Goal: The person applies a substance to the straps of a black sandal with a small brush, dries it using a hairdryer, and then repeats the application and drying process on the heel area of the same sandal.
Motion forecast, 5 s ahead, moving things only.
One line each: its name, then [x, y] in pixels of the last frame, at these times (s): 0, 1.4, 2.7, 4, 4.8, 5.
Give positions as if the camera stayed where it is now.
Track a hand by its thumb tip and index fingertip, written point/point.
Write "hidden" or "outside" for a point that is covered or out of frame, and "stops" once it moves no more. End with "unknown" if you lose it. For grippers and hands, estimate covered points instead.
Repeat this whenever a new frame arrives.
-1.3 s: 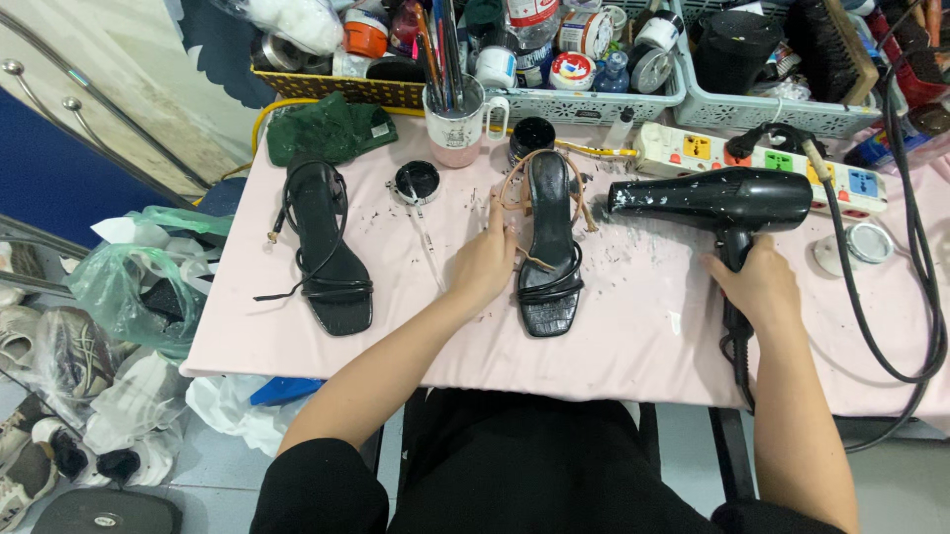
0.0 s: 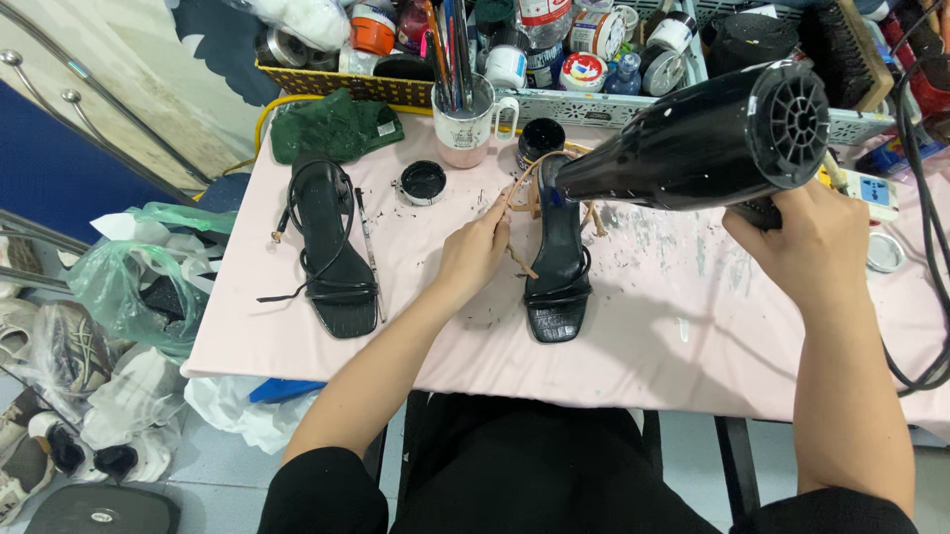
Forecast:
black hair dryer: [710, 144] [715, 211] [726, 79] [717, 94] [731, 100] [727, 101]
right hand: [729, 209]/[759, 192] [725, 257]/[752, 247] [744, 147]/[769, 113] [720, 152]/[746, 121] [736, 160]/[752, 131] [732, 150]/[757, 116]

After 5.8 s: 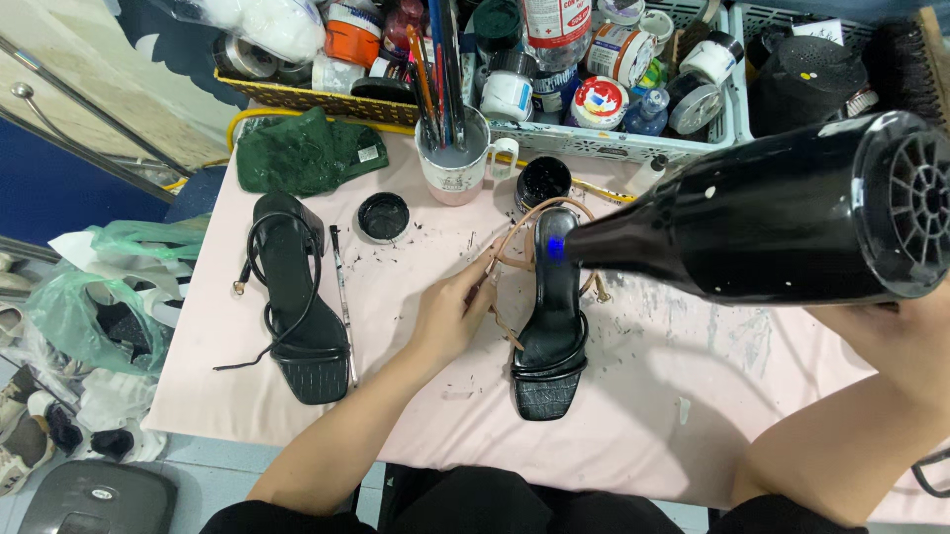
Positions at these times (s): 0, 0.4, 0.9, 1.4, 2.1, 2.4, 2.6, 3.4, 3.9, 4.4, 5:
black hair dryer: [787, 217] [769, 255] [757, 317] [794, 357] [788, 293] [779, 272] [762, 270] [770, 281] [781, 287] [788, 273] [781, 272]
left hand: [489, 287]/[496, 244] [492, 283]/[498, 245] [494, 285]/[497, 250] [496, 284]/[501, 247] [507, 294]/[502, 249] [506, 291]/[504, 251] [513, 283]/[505, 248] [413, 225]/[475, 205] [502, 280]/[499, 245] [496, 283]/[501, 256] [496, 282]/[499, 264]
right hand: [777, 299]/[798, 256] [786, 327]/[791, 291] [792, 389]/[812, 368] [782, 416]/[816, 416] [774, 356]/[806, 354] [768, 340]/[800, 336] [760, 344]/[795, 340] [772, 355]/[807, 353] [781, 361]/[814, 357] [777, 340]/[812, 340] [780, 345]/[812, 347]

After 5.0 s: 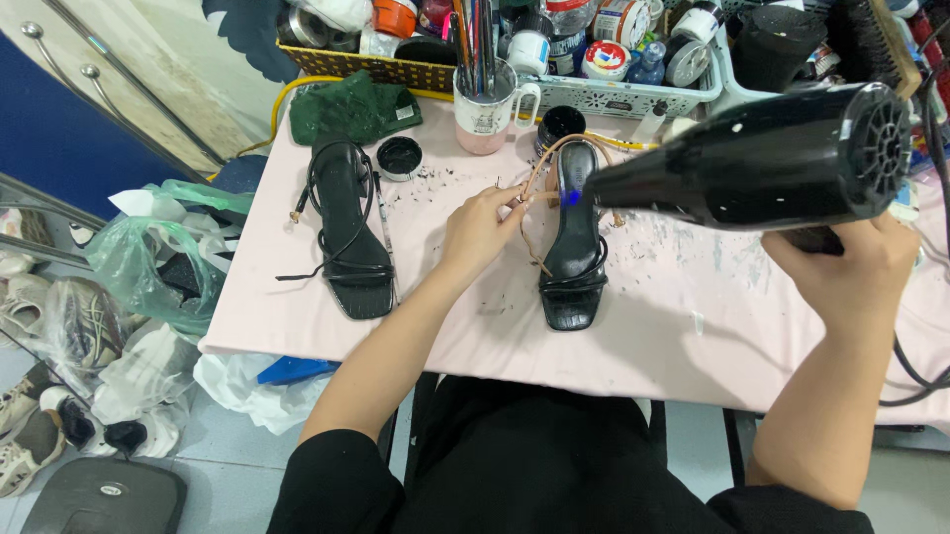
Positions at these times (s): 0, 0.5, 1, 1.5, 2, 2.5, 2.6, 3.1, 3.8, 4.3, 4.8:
black hair dryer: [769, 160] [727, 148] [756, 213] [731, 235] [785, 144] [774, 152] [778, 161] [742, 206] [777, 134] [808, 175] [775, 224]
right hand: [774, 226]/[801, 218] [751, 208]/[772, 192] [786, 280]/[802, 256] [771, 293]/[785, 268] [784, 211]/[809, 194] [778, 219]/[807, 203] [780, 231]/[810, 214] [775, 273]/[793, 248] [777, 208]/[802, 188] [784, 251]/[806, 254] [781, 266]/[825, 261]

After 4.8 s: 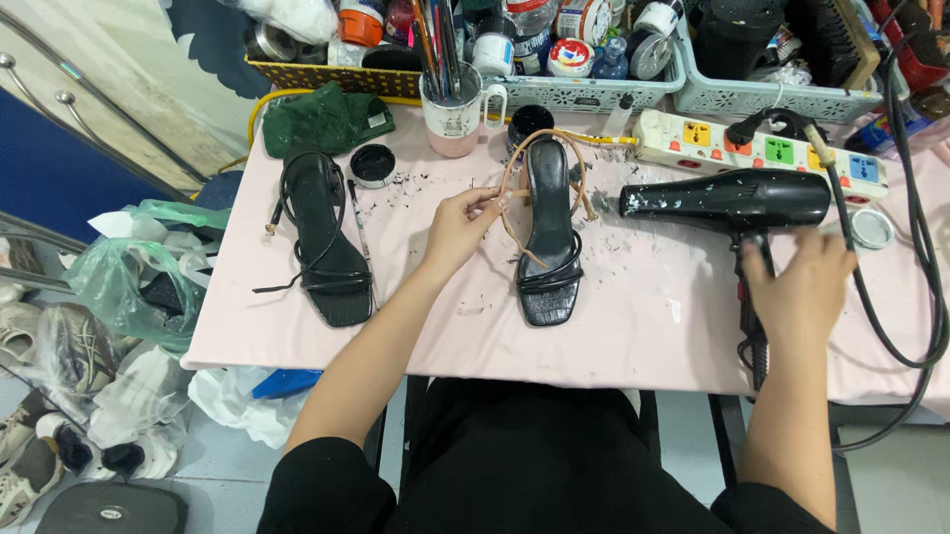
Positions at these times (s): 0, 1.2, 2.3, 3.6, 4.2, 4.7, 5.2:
black sandal with tan ankle strap and heel: [549, 233] [542, 230] [554, 222] [537, 186] [535, 167] [546, 154] [554, 165]
left hand: [502, 206]/[501, 194] [503, 160]/[523, 171] [494, 162]/[533, 149] [418, 164]/[472, 163] [437, 159]/[474, 166] [464, 180]/[500, 187] [483, 197]/[519, 203]
right hand: [749, 246]/[790, 238] [529, 226]/[567, 172] [554, 247]/[574, 179] [686, 166]/[644, 157] [679, 180]/[637, 174] [637, 170]/[615, 141] [620, 175]/[649, 155]

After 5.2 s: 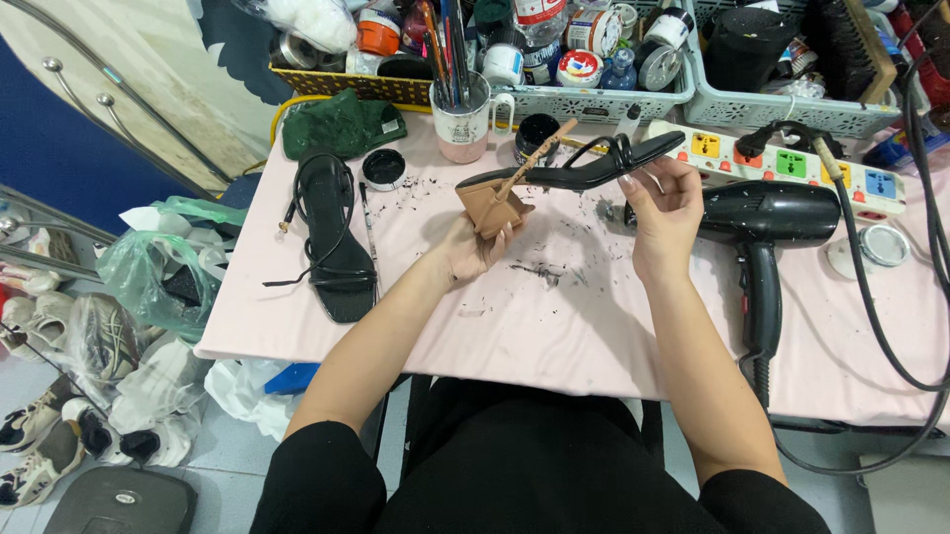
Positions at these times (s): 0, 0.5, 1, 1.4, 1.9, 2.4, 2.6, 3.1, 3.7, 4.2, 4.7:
black sandal with tan ankle strap and heel: [561, 172] [559, 167] [559, 177] [561, 187] [564, 186] [570, 176] [567, 173] [569, 175] [564, 194] stops
thin paintbrush: [370, 240] [370, 240] [370, 240] [370, 240] [362, 215] [368, 129] [357, 125] [383, 112] [616, 114] [621, 228] [611, 230]
small round lid of black paint: [383, 168] [383, 168] [383, 168] [383, 168] [383, 168] [383, 168] [379, 157] [405, 157] stops
left hand: [492, 202]/[527, 209] [472, 190]/[513, 192] [467, 187]/[509, 181] [491, 190]/[523, 187] [505, 198]/[526, 191] [499, 194]/[517, 194] [499, 193]/[515, 192] [496, 191]/[514, 182] [500, 192]/[518, 191] stops
right hand: [625, 183]/[655, 164] [645, 173]/[642, 145] [704, 178]/[657, 154] [520, 207]/[515, 192] [376, 239]/[377, 238] [372, 146]/[378, 130] [358, 140]/[369, 130] [390, 130]/[392, 115] [605, 105]/[630, 109] [658, 216]/[675, 224] [619, 214]/[635, 226]

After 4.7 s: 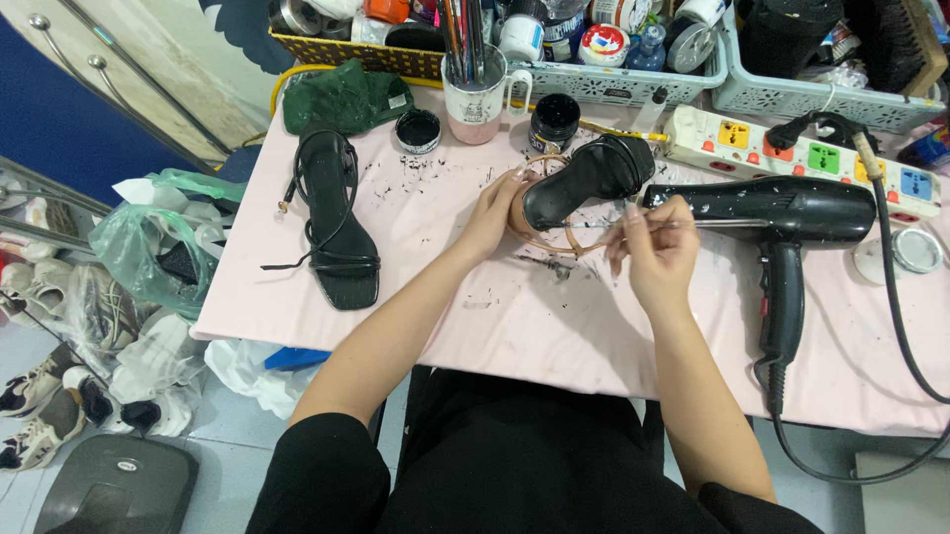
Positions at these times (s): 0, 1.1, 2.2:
thin paintbrush: [631, 224] [658, 263] [664, 264]
right hand: [641, 207]/[657, 221] [623, 229]/[638, 238] [623, 233]/[638, 241]

